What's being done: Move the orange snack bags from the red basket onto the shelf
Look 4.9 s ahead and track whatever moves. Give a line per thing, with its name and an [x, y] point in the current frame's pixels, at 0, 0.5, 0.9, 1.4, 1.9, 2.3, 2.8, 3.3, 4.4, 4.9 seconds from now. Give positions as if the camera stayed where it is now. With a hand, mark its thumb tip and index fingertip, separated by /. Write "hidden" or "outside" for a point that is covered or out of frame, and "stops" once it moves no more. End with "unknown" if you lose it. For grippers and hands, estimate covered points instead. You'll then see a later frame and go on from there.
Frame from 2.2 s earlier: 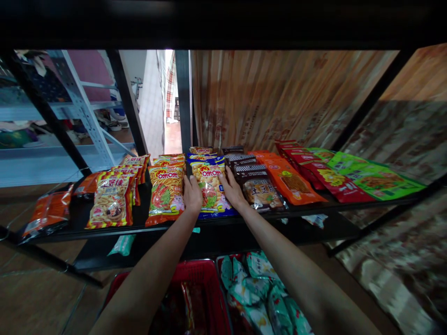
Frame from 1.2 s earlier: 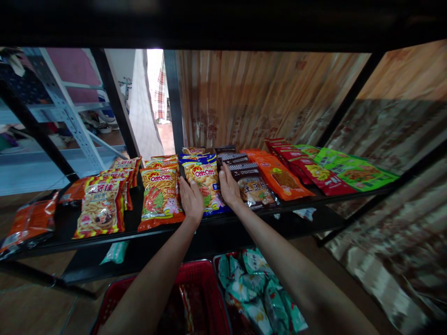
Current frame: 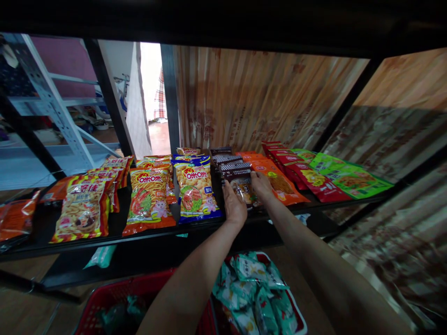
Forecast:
left hand: [238, 197]/[226, 182] [239, 191]/[224, 183] [237, 189]/[224, 181] [235, 189]/[221, 181] [237, 190]/[220, 181] [235, 190]/[220, 182] [236, 190]/[221, 182] [235, 191]/[221, 183] [231, 188]/[222, 182] [249, 209]/[233, 192]
right hand: [253, 172]/[251, 174] [249, 170]/[247, 171] [246, 169]/[245, 170] [244, 170]/[242, 170] [245, 164]/[239, 169] [243, 158]/[232, 169] [242, 153]/[230, 161] [242, 155]/[230, 161] [240, 192]/[238, 180] [240, 191]/[239, 179]

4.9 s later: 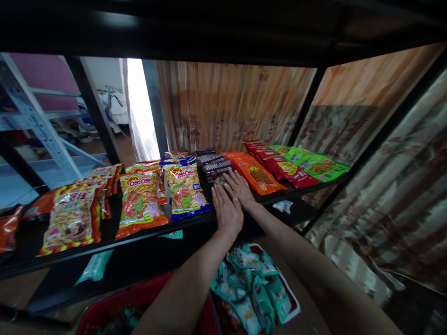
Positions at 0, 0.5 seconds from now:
left hand: [233, 199]/[219, 186] [231, 258]/[230, 228]
right hand: [226, 186]/[224, 175] [231, 195]/[230, 180]

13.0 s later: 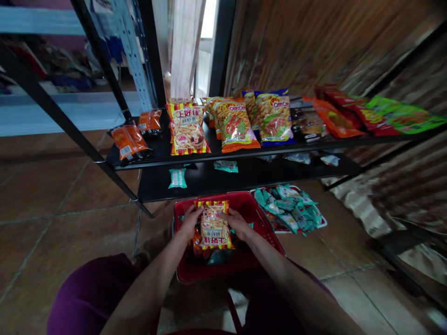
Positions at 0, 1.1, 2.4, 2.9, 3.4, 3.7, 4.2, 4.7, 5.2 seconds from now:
yellow and red striped snack bag: [214, 224] [219, 228] [214, 202] [223, 221] [222, 225] [223, 228] [224, 234] [212, 227] [215, 228]

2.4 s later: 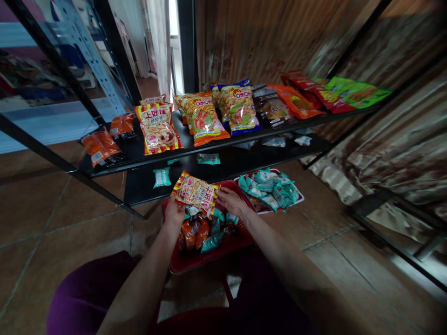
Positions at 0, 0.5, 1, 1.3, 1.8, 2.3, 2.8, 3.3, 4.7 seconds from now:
yellow and red striped snack bag: [196, 194] [205, 210] [204, 214] [205, 216] [206, 221] [195, 217] [197, 217] [189, 206] [196, 201]
right hand: [215, 192]/[217, 190] [212, 186]/[212, 188] [207, 187]/[206, 191] [205, 188]/[205, 192] [203, 192]/[203, 196] [209, 195]/[207, 194] [206, 191]/[208, 193] [207, 197]/[205, 199] [202, 214]/[207, 213]

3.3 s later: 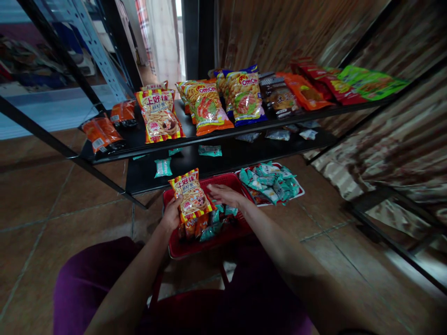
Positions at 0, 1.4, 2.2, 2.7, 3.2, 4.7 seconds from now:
yellow and red striped snack bag: [190, 195] [197, 190] [191, 192] [194, 191] [195, 190] [199, 181]
right hand: [208, 187]/[206, 189] [202, 203]/[208, 203] [208, 208]/[207, 205] [210, 209]/[210, 207] [216, 201]/[221, 200] [221, 197]/[213, 198]

